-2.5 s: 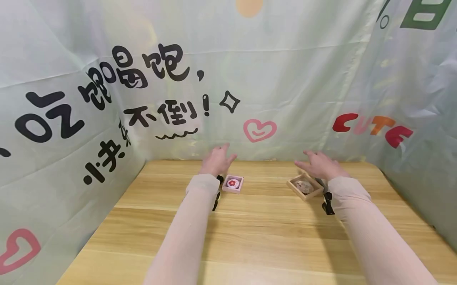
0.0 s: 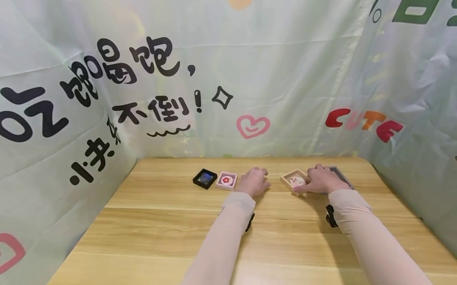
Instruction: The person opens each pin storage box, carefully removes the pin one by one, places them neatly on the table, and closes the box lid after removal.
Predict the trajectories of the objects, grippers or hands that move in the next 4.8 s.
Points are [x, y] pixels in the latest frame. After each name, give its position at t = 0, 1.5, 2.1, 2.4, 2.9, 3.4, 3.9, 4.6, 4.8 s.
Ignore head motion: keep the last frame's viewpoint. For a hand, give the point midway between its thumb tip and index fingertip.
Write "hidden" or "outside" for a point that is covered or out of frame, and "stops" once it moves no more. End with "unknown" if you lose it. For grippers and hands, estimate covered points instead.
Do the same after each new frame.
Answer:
light wooden pin storage box: [296, 181] [293, 182] [292, 182] [291, 183] [289, 184] [288, 186] [286, 187] stops
round cream pin with red pattern: [297, 182] [295, 184] [293, 184] [292, 185] [290, 186] [289, 188] [288, 189] stops
left hand: [273, 180] [279, 185] [280, 185] [281, 186] [280, 188] [279, 191] [278, 192] stops
right hand: [308, 189] [303, 194] [303, 196] [301, 197] [299, 198] [298, 200] [296, 203] stops

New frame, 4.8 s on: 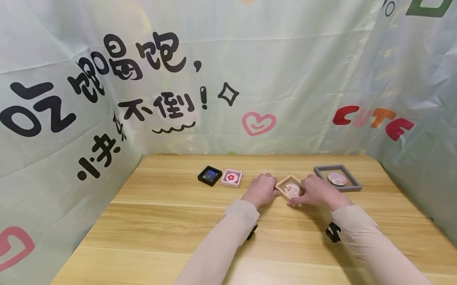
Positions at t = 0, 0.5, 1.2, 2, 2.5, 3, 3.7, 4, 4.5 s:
light wooden pin storage box: [291, 188] [290, 190] [287, 193] [284, 196] [282, 196] [280, 194] [275, 196] [271, 196] [266, 196]
round cream pin with red pattern: [292, 191] [291, 192] [288, 195] [285, 198] [284, 197] [282, 196] [278, 198] [273, 197] [268, 198]
left hand: [282, 193] [281, 194] [279, 198] [274, 201] [272, 200] [269, 200] [266, 201] [263, 200] [260, 200]
right hand: [301, 203] [300, 205] [298, 208] [295, 208] [292, 205] [288, 198] [284, 198] [280, 198] [275, 198]

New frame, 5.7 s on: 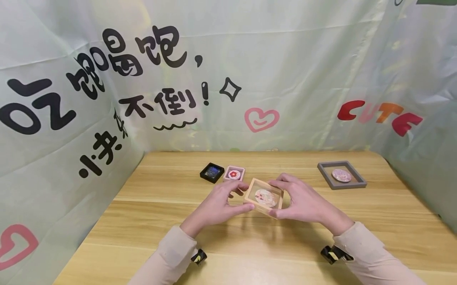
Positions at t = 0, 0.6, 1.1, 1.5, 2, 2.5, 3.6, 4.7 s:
right hand: [273, 199] [271, 200] [269, 201] [269, 202] [268, 203] [266, 203] [263, 200] [258, 198]

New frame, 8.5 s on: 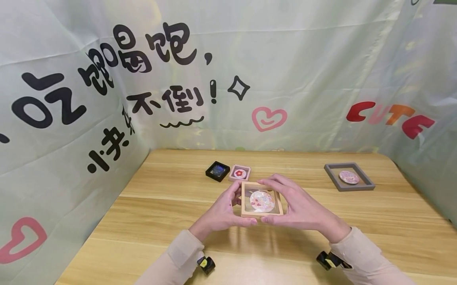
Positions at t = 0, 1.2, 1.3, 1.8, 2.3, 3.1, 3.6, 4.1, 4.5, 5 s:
right hand: [263, 203] [263, 200] [263, 199] [265, 198] [266, 194] [269, 188] [269, 186] [273, 187] [273, 182] [274, 180]

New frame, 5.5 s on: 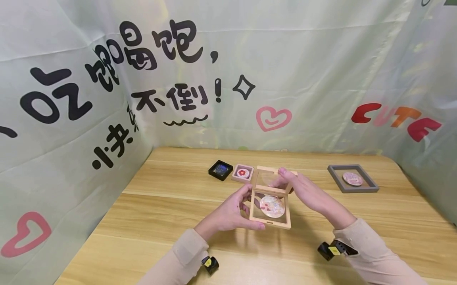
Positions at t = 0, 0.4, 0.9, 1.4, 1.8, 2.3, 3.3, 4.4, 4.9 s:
light wooden pin storage box: [272, 197] [272, 197] [272, 196] [270, 194] [268, 191] stops
left hand: [268, 209] [268, 210] [268, 210] [266, 206] [263, 203] stops
right hand: [279, 179] [280, 178] [279, 177] [279, 173] [282, 167] [300, 168] [274, 199] [264, 202] [264, 204]

